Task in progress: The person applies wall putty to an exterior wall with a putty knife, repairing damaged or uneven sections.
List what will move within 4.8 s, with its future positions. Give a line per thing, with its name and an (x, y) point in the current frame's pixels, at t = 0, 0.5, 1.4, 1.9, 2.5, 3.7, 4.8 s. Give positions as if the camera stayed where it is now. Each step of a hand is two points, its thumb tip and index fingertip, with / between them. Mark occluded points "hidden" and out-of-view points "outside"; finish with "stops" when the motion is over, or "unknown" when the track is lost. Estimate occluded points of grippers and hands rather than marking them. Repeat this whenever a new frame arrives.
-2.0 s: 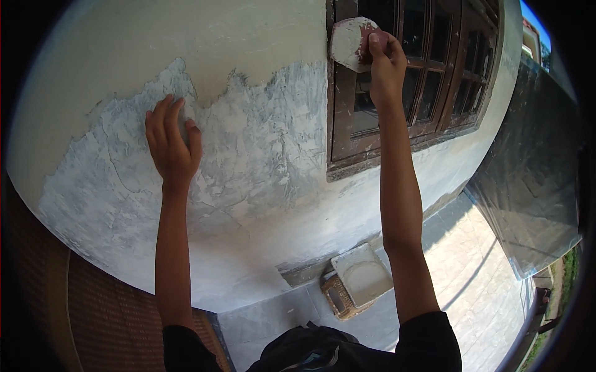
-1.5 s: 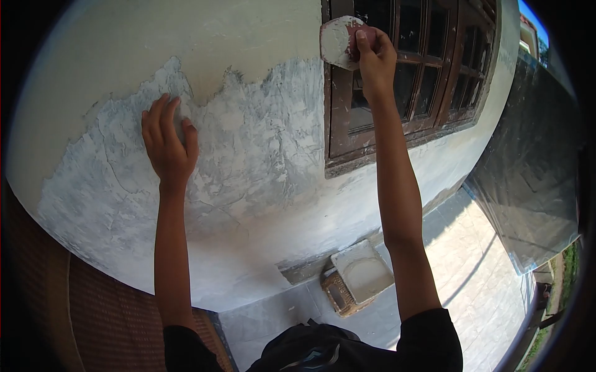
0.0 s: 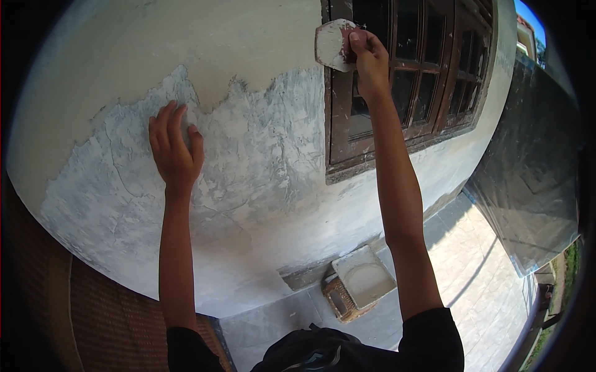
red plastic putty scraper: (339, 45) (341, 50) (275, 64) (292, 59) (265, 59) (374, 79) (383, 263)
right hand: (353, 35)/(352, 32) (350, 41)/(352, 38) (289, 46)/(295, 43) (299, 46)/(308, 41) (278, 46)/(288, 39) (388, 74)/(384, 70) (387, 260)/(390, 256)

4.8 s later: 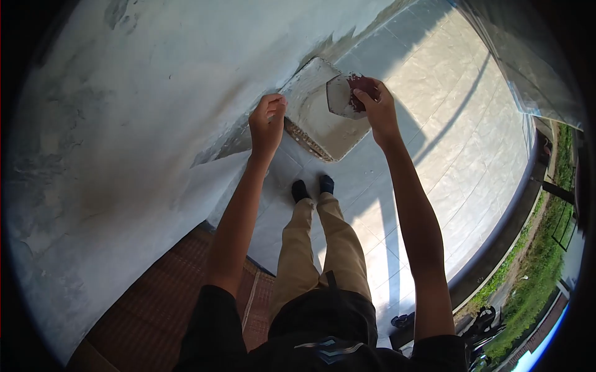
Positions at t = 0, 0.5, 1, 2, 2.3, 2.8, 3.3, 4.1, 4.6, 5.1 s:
red plastic putty scraper: (350, 96) (328, 134) (325, 133) (333, 134) (335, 115) (328, 41) hidden hidden hidden hidden
left hand: (283, 100)/(283, 99) (309, 140)/(305, 137) (314, 141)/(307, 136) (310, 140)/(305, 135) (293, 119)/(294, 115) (166, 59)/(173, 43) unknown
right hand: (356, 90)/(360, 79) (334, 132)/(334, 123) (331, 135)/(329, 127) (334, 128)/(331, 123) (339, 109)/(333, 105) (348, 13)/(328, 3) unknown

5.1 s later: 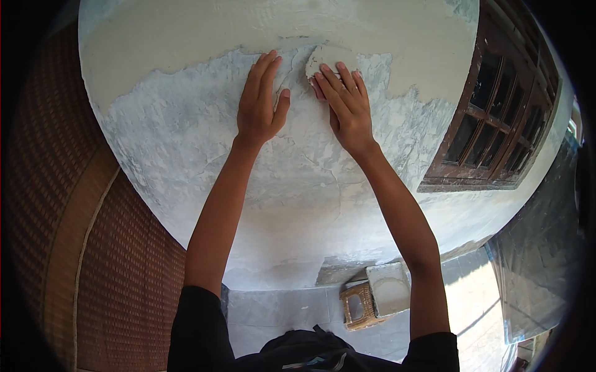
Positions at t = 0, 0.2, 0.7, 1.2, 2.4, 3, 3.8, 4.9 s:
red plastic putty scraper: (327, 69) (323, 69) (324, 79) (322, 88) (356, 58) (379, 58) (398, 71) (352, 48)
right hand: (331, 95)/(317, 74) (328, 96)/(314, 74) (329, 105)/(314, 86) (327, 116)/(313, 97) (361, 50)/(365, 30) (383, 52)/(392, 38) (403, 66)/(413, 54) (359, 40)/(359, 22)

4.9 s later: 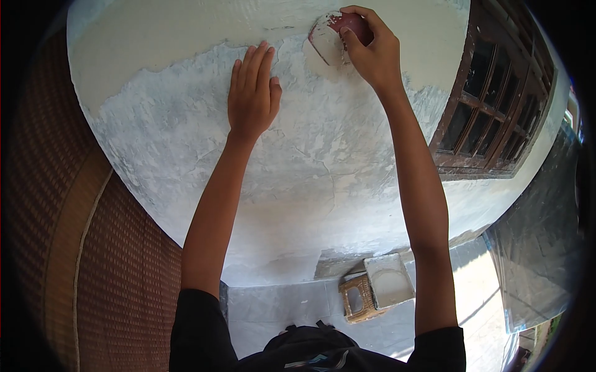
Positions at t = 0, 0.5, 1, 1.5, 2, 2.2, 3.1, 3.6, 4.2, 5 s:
red plastic putty scraper: (338, 36) (340, 23) (335, 24) (331, 14) (320, 15) (318, 9) (344, 43) (365, 48) (399, 58) (359, 53)
right hand: (345, 28)/(345, 10) (347, 14)/outside (344, 13)/(339, 0) (336, 8)/outside (328, 4)/outside (324, 0)/outside (356, 37)/(363, 22) (374, 44)/(381, 29) (403, 52)/(411, 40) (374, 48)/(382, 34)

